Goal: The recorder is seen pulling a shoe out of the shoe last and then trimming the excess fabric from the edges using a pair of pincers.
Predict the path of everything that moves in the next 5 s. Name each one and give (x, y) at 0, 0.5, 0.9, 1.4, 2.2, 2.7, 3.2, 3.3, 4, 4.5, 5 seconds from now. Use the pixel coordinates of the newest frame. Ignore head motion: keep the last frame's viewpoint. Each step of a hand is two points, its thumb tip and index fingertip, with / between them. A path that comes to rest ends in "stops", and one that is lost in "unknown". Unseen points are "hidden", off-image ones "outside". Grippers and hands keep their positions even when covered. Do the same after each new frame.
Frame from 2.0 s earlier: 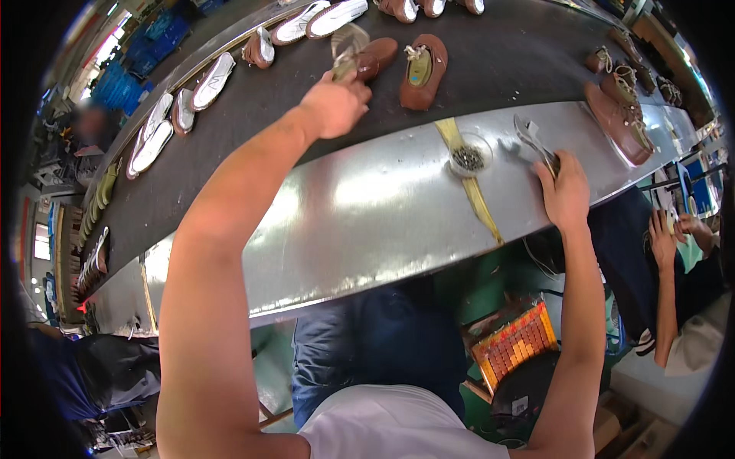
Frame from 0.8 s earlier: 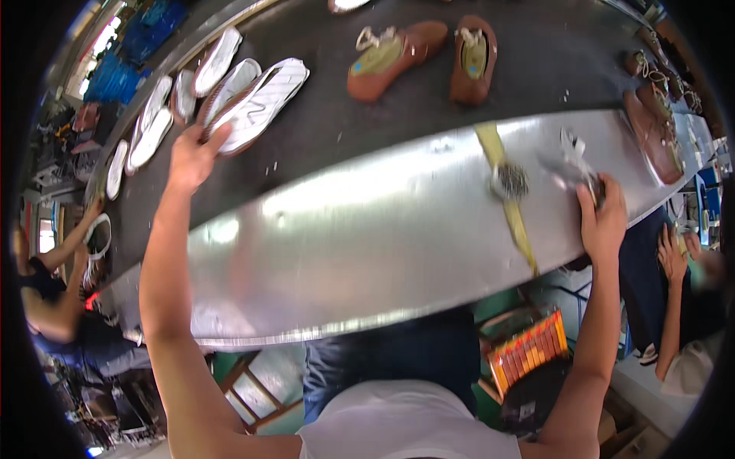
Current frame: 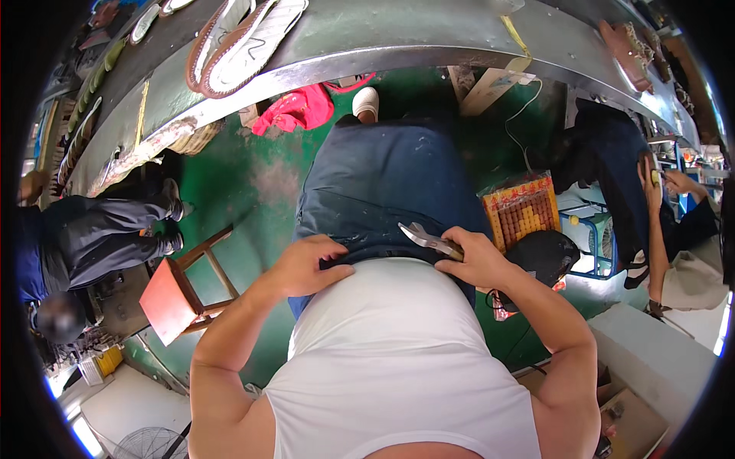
metal pincers: (432, 241) (453, 267) (478, 165) (500, 166) (510, 168) (443, 88) (429, 113) (426, 113) (386, 106) (401, 195) (416, 197)
brown shoe with white underside: (255, 44) (255, 44) (255, 44) (255, 44) (266, 45) (375, 144) (398, 187) (398, 186) (379, 185) (360, 196) (374, 197)
left hand: (347, 266)/(341, 260) (313, 330)/(313, 324) (305, 183)/(311, 196) (303, 189)/(303, 191) (297, 6)/outside (382, 134)/(354, 82) (368, 194)/(379, 176) (368, 195)/(374, 187) (401, 194)/(375, 125) (351, 191)/(356, 127) (377, 189)/(376, 131)
right hand: (441, 264)/(445, 242) (456, 294)/(457, 277) (471, 187)/(482, 175) (500, 192)/(505, 180) (503, 202)/(499, 188) (433, 97)/(424, 106) (424, 152)/(425, 135) (423, 154)/(423, 134) (383, 145)/(391, 137) (409, 226)/(403, 214) (420, 233)/(416, 227)

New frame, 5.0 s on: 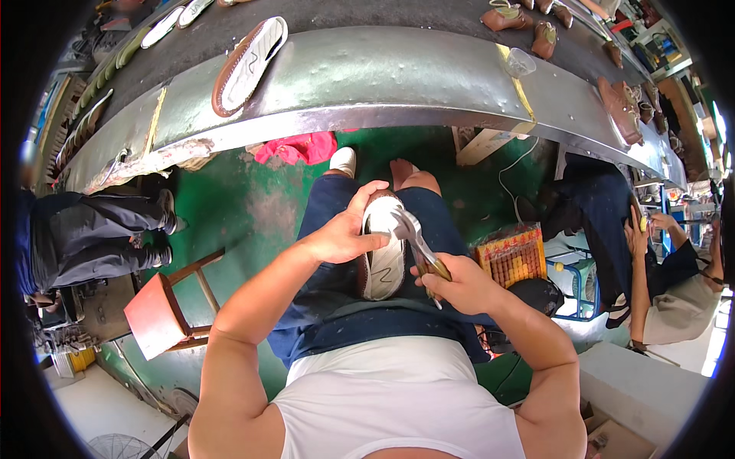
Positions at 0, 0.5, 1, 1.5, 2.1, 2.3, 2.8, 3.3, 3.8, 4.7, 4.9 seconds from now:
metal pincers: (421, 248) (421, 239) (418, 232) (405, 223) (404, 234) (422, 232) (402, 199) (439, 209) (412, 259) (426, 253) (443, 236)
brown shoe with white underside: (382, 246) (382, 245) (382, 245) (377, 244) (375, 246) (373, 244) (374, 247) (396, 245) (401, 246) stops
left hand: (386, 238)/(390, 183) (383, 209)/(384, 184) (382, 212)/(383, 185) (371, 204)/(377, 185) (375, 207)/(378, 191) (367, 199)/(369, 185) (365, 204)/(368, 188) (384, 242)/(382, 225) (381, 277)/(380, 236) (391, 260)/(396, 232) (393, 261)/(401, 231)
right hand: (423, 281)/(418, 275) (422, 269)/(420, 266) (426, 256)/(417, 256) (403, 246)/(409, 246) (423, 261)/(429, 252) (417, 262)/(425, 251) (397, 235)/(401, 222) (435, 240)/(440, 227) (440, 273)/(435, 256) (447, 269)/(451, 259) (448, 266)/(455, 262)

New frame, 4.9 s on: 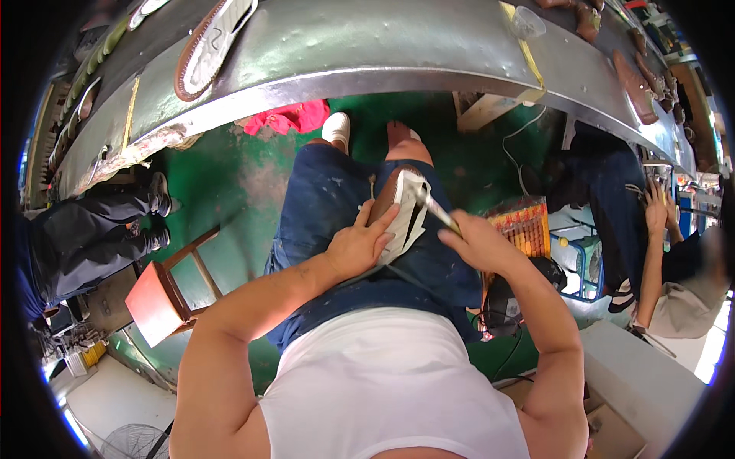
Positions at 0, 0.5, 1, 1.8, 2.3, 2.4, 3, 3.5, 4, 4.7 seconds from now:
metal pincers: (439, 211) (405, 235) (455, 216) (408, 213) (415, 230) (425, 223) (434, 217) (407, 259) (422, 222) (422, 216)
brown shoe with white underside: (400, 215) (394, 216) (373, 202) (387, 217) (387, 216) (389, 216) (388, 217) (389, 218) (396, 213) outside
left hand: (385, 238)/(393, 205) (380, 257)/(363, 209) (394, 152)/(382, 143) (359, 194)/(378, 193) (385, 198)/(388, 188) (389, 197)/(390, 189) (397, 206)/(397, 197) (397, 207)/(396, 198) (391, 239)/(369, 197) outside
right hand: (444, 244)/(452, 240) (413, 252)/(424, 247) (453, 240)/(450, 234) (425, 240)/(437, 235) (422, 248)/(413, 254) (442, 250)/(429, 257) (444, 244)/(457, 247) (424, 273)/(433, 263) (436, 248)/(436, 239) (433, 232)/(429, 245)

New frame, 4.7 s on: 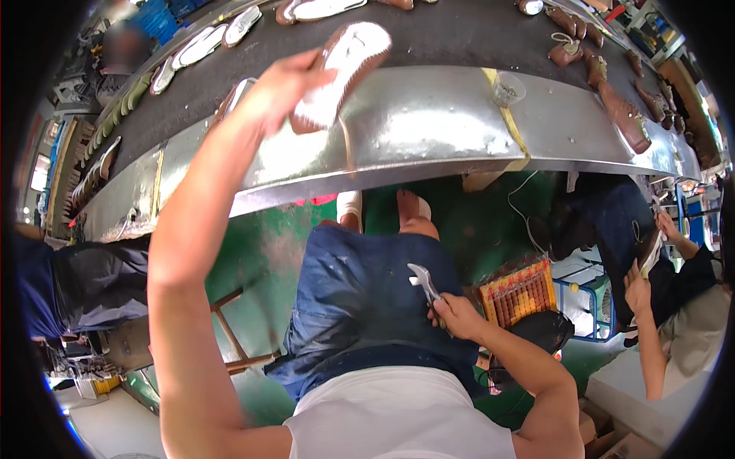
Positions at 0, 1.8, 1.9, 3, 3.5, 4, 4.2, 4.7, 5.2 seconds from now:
metal pincers: (426, 287) (390, 280) (384, 281) (404, 276) (418, 239) (417, 240) (425, 240) (430, 254) (427, 258)
brown shoe with white underside: (341, 76) (319, 67) (319, 67) (319, 67) (319, 67) (319, 67) (319, 67) (319, 67) hidden
brown shoe with white underside: (233, 102) (361, 296) (360, 296) (364, 293) (383, 288) (394, 289) (398, 289) (392, 289) (390, 292)
left hand: (336, 72)/(339, 60) (355, 258)/(353, 235) (355, 259)/(354, 236) (362, 257)/(361, 235) (380, 268)/(375, 244) (356, 231)/(365, 231) (395, 284)/(369, 249) (383, 274)/(370, 251) (379, 292)/(396, 271)
right hand: (436, 301)/(434, 313) (397, 311)/(392, 307) (391, 308)/(385, 305) (412, 311)/(416, 309) (398, 274)/(418, 261) (411, 283)/(406, 270) (411, 280)/(409, 273) (412, 287)/(420, 275) (419, 291)/(423, 270)

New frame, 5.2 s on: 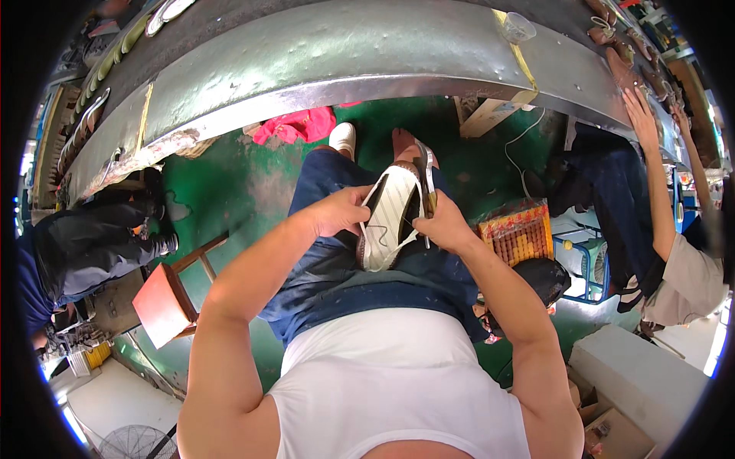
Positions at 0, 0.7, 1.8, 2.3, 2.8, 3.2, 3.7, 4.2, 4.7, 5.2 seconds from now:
metal pincers: (426, 187) (405, 225) (421, 180) (452, 205) (446, 217) (417, 225) (425, 216) (432, 229) (436, 197) (417, 249)
brown shoe with white underside: (388, 217) (393, 215) (397, 208) (393, 193) (391, 218) (396, 218) (398, 225) (395, 216) (396, 223) (397, 222)
left hand: (376, 218)/(394, 197) (377, 220)/(383, 203) (393, 217)/(398, 185) (359, 234)/(359, 184) (392, 216)/(388, 192) (378, 214)/(376, 210) (383, 200)/(396, 200) (402, 215)/(397, 190) (412, 215)/(396, 200) (413, 209)/(405, 199)
right hand: (417, 221)/(420, 201) (431, 243)/(433, 233) (424, 204)/(433, 204) (455, 215)/(447, 223) (446, 241)/(446, 239) (431, 256)/(427, 254) (442, 233)/(456, 231) (439, 251)/(444, 254) (443, 215)/(450, 218) (431, 265)/(441, 261)

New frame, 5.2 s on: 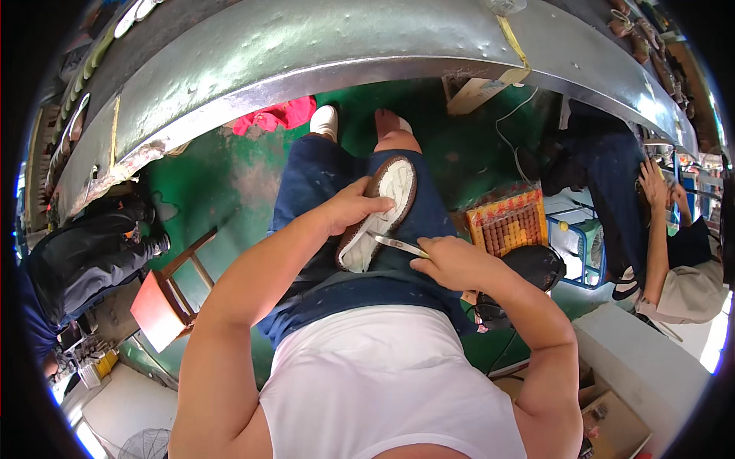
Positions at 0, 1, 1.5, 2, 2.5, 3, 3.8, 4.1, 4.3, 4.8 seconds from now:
metal pincers: (399, 244) (402, 255) (409, 239) (516, 97) (566, 38) (569, 49) (568, 47) (571, 38) (520, 85) (411, 199)
brown shoe with white underside: (378, 215) (387, 213) (387, 211) (349, 166) outside outside stops
brown shoe with white underside: hidden hidden hidden outside outside outside outside (220, 55) (229, 58) (323, 185)
brown shoe with white underside: hidden hidden hidden outside outside outside outside (170, 43) (154, 70) (154, 70)
left hand: (394, 201)/(386, 189) (385, 225)/(370, 180) (371, 245)/(355, 199) (310, 215)/(328, 167) outside outside outside (178, 107)/(168, 110) (247, 46)/(225, 21) (314, 148)/(298, 105)
right hand: (414, 262)/(425, 256) (418, 270)/(433, 258) (422, 260)/(434, 254) (518, 132)/(533, 113) (570, 54)/(582, 55) (570, 63)/(585, 62) (571, 60)/(585, 62) (569, 55)/(584, 54) (513, 99)/(512, 97) (414, 236)/(410, 225)

